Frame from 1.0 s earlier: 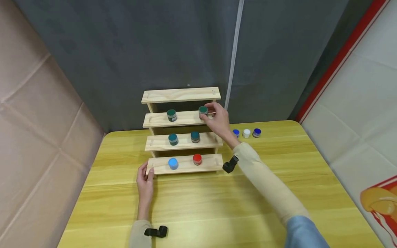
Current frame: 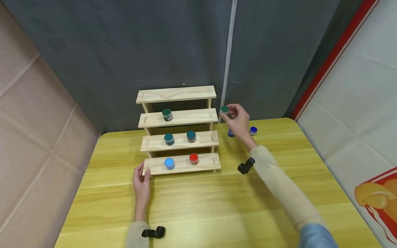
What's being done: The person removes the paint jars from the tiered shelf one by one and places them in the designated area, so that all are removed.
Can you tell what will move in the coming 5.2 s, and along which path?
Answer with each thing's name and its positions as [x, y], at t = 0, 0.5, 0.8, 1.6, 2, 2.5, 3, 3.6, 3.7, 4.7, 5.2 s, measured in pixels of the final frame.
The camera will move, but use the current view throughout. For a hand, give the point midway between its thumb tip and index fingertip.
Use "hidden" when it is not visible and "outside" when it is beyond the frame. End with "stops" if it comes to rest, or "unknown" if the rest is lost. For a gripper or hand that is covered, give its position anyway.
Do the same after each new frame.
green-lidded paint jar: [225, 111] [231, 119] [232, 125] [235, 137] [235, 140] [234, 141] stops
right hand: [224, 110] [232, 118] [234, 124] [237, 137] [236, 140] [236, 140] [235, 134] [229, 128] [227, 127] [199, 115] [186, 112]

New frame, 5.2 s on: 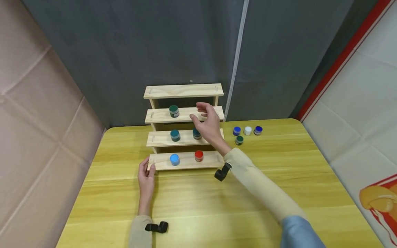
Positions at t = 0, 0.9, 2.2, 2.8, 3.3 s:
green-lidded paint jar: [174, 111] [174, 111] [183, 110] [195, 109] [205, 107]
right hand: [193, 109] [177, 109] [182, 109] [195, 107] [205, 106]

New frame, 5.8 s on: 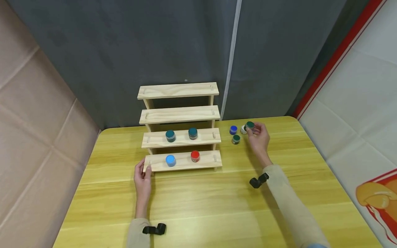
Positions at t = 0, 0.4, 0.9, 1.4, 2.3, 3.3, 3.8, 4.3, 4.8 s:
green-lidded paint jar: [249, 126] [250, 132] [248, 137] stops
right hand: [252, 126] [252, 133] [250, 137] [250, 138] [249, 125] [221, 122] [204, 128] [193, 132] [191, 132]

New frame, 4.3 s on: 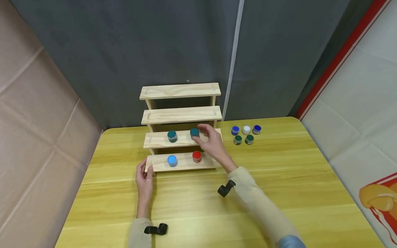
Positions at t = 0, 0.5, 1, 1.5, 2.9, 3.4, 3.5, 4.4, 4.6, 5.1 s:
teal-lidded paint jar: [195, 133] [195, 133] [201, 132] [213, 128] [254, 124] [262, 128] [263, 128] [262, 136] stops
right hand: [195, 132] [193, 133] [199, 131] [212, 127] [256, 123] [263, 125] [264, 127] [264, 134] stops

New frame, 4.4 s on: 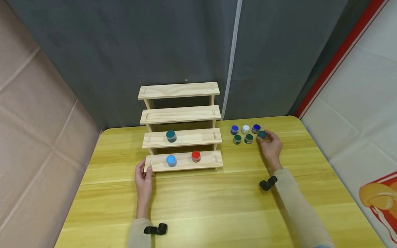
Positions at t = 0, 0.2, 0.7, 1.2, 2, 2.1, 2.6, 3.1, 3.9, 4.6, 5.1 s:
right hand: [263, 134] [263, 135] [262, 136] [264, 135] [252, 125] [249, 124] [233, 125] [217, 129] [186, 136] [172, 136] [169, 135]

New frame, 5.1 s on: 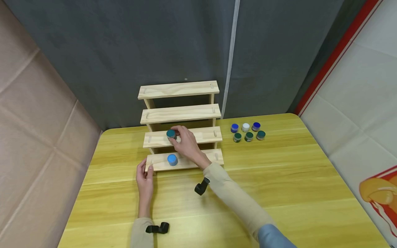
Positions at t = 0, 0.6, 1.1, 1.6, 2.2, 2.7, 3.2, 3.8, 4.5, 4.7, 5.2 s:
teal-lidded paint jar: [171, 135] [177, 136] [192, 135] [207, 130] [224, 130] [238, 135] [242, 143] [242, 148] stops
right hand: [169, 134] [175, 135] [190, 135] [207, 130] [225, 130] [239, 134] [243, 143] [244, 148] [243, 148] [244, 146] [238, 143]

